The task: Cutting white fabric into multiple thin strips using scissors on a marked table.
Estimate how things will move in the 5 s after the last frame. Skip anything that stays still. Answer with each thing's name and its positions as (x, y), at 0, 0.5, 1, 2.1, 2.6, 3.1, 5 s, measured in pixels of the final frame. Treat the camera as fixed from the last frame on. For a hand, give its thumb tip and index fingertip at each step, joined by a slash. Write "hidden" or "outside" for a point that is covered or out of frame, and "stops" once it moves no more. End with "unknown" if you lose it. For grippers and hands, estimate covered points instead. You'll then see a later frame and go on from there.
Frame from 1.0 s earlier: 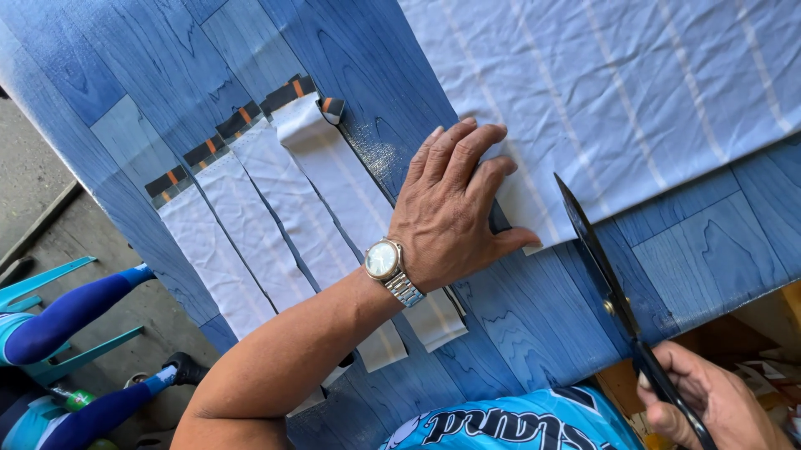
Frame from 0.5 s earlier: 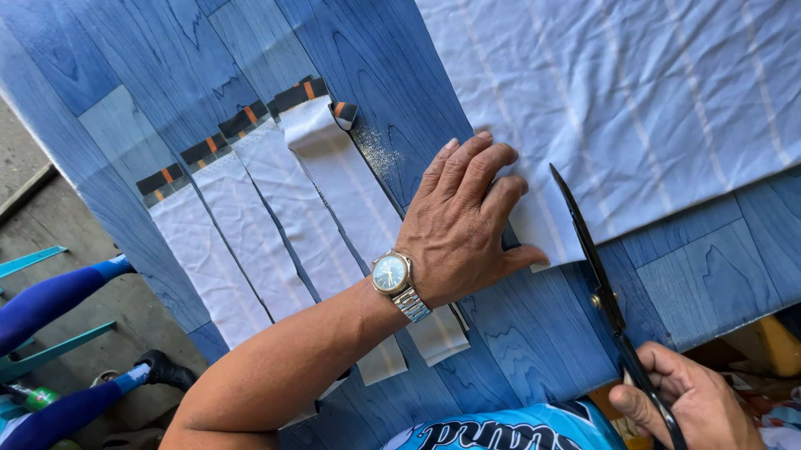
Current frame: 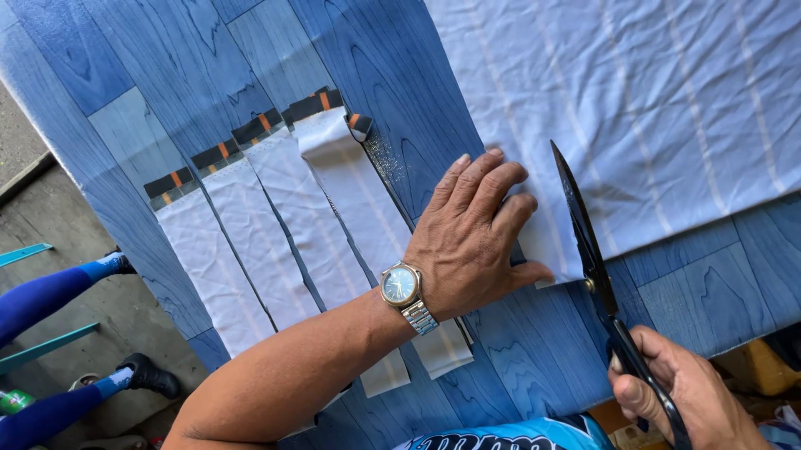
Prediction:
large black scissors: (598, 285) (595, 264) (598, 239) (580, 166) (576, 148) (563, 118) hidden
left hand: (555, 277)/(526, 206) (549, 283)/(522, 208) (540, 285)/(522, 210) (542, 283)/(517, 214) (541, 282)/(517, 212) (537, 282)/(518, 211) (456, 5)/outside
right hand: (610, 376)/(617, 384) (608, 351)/(615, 362) (605, 324)/(617, 334) (602, 239)/(593, 270) (596, 220)/(603, 254) (573, 187)/(590, 222) unknown

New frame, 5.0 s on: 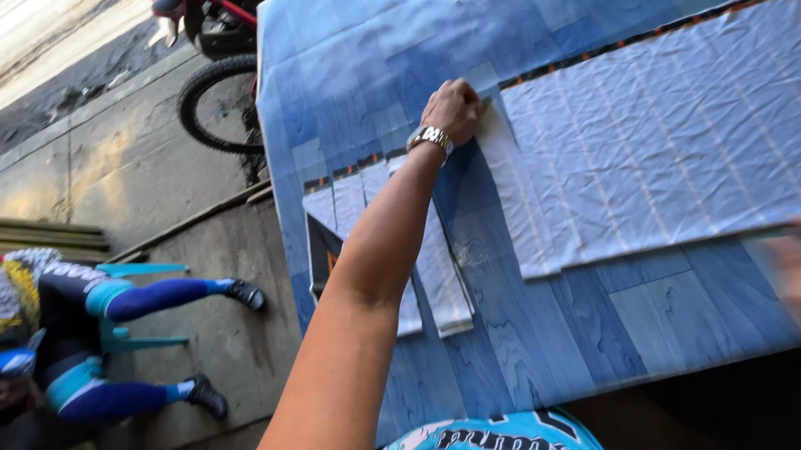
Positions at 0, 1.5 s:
bunch of white fabric strips with dark ends: (382, 244) (350, 260)
left hand: (484, 105)/(476, 104) (370, 211)/(350, 189)

